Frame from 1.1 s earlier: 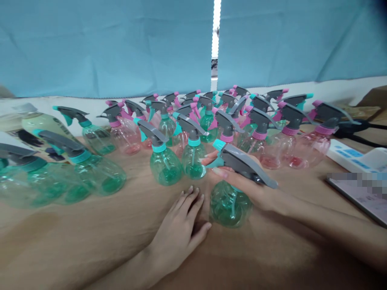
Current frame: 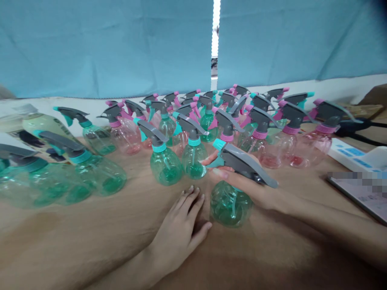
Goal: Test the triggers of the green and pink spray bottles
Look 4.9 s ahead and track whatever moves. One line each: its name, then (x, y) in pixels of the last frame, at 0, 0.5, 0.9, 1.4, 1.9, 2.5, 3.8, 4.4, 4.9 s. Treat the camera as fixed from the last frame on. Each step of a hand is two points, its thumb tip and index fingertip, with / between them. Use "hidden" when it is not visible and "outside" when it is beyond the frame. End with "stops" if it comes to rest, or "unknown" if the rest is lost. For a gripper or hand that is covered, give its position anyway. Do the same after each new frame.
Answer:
right hand: (216, 174)/(212, 165) (217, 171)/(213, 170) (220, 168)/(231, 180) (217, 172)/(215, 167) (219, 170)/(216, 164) (218, 170)/(213, 164) (218, 174)/(220, 169) (219, 169)/(224, 179) (217, 174)/(212, 167)

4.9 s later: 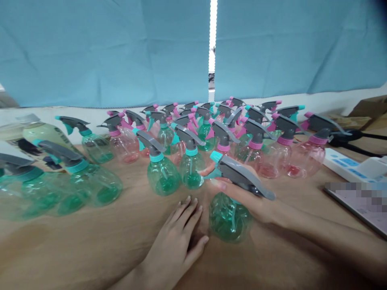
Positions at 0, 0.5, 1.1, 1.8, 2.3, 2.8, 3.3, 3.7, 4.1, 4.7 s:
green spray bottle: (231, 207) (231, 207) (231, 207) (231, 206) (230, 207) (230, 207) (232, 209) (233, 207) (188, 226) (111, 217)
left hand: (206, 238)/(204, 208) (207, 238)/(204, 208) (207, 238)/(204, 208) (207, 238)/(204, 208) (206, 238)/(204, 208) (206, 237)/(204, 208) (206, 235)/(203, 207) (205, 234)/(202, 207) (158, 262)/(162, 233) (99, 287)/(118, 265)
right hand: (213, 185)/(209, 178) (216, 184)/(210, 179) (215, 184)/(208, 178) (215, 182)/(210, 179) (216, 181)/(236, 190) (214, 185)/(212, 179) (214, 196)/(209, 183) (234, 217)/(230, 181) (187, 238)/(186, 205) (86, 230)/(120, 196)

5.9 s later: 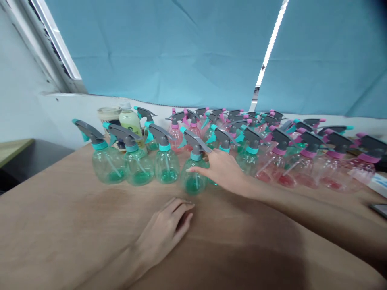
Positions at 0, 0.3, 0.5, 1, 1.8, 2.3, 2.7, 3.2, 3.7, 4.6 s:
green spray bottle: (195, 168) (195, 165) (194, 163) (194, 161) (194, 156) stops
green spray bottle: (223, 151) (223, 151) (223, 151) (223, 151) (223, 151) (223, 151) (223, 160) (221, 160) (237, 179) (304, 197)
left hand: (189, 214)/(196, 210) (189, 214)/(195, 210) (188, 214)/(195, 210) (188, 214)/(194, 206) (186, 209)/(189, 200) (201, 206)/(203, 200) (212, 202)/(215, 197) (216, 200)/(218, 197) (233, 205)/(219, 182) (303, 222)/(277, 186)
right hand: (188, 169)/(201, 160) (189, 166)/(202, 163) (188, 163)/(200, 159) (189, 160)/(198, 151) (218, 171)/(213, 158) (234, 162)/(233, 150) (222, 161)/(227, 147) (218, 160)/(223, 151) (239, 183)/(238, 161) (317, 186)/(293, 159)

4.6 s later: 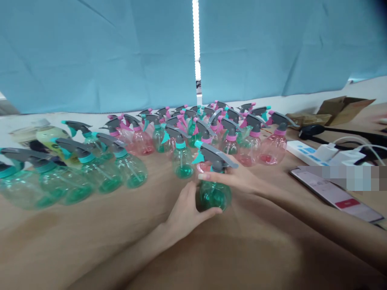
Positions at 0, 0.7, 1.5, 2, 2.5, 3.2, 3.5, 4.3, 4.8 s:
green spray bottle: (215, 186) (221, 179) (219, 174) stops
left hand: (219, 208)/(204, 179) (216, 208)/(209, 177) (204, 209)/(205, 185) (204, 210)/(204, 187) (204, 210)/(204, 187) (205, 210)/(204, 188) (205, 210)/(205, 190) (205, 210)/(205, 194) (205, 211)/(205, 194)
right hand: (201, 178)/(195, 155) (207, 160)/(203, 153) (207, 161)/(205, 160) (209, 158)/(221, 163) (208, 161)/(204, 158) (209, 163)/(206, 162) (208, 160)/(207, 160) (207, 159)/(210, 162) unknown

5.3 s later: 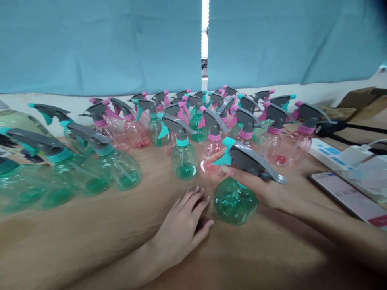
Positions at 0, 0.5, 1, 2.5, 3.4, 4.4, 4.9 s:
right hand: (222, 169)/(222, 170) (223, 175)/(220, 173) (227, 178)/(213, 162) (221, 172)/(217, 170) (221, 172)/(209, 154) (234, 181)/(229, 176) (233, 179)/(217, 162)

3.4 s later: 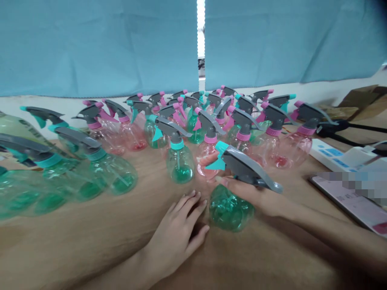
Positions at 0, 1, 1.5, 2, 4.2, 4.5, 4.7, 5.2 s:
right hand: (216, 178)/(204, 159) (229, 188)/(224, 183) (228, 186)/(211, 168) unknown

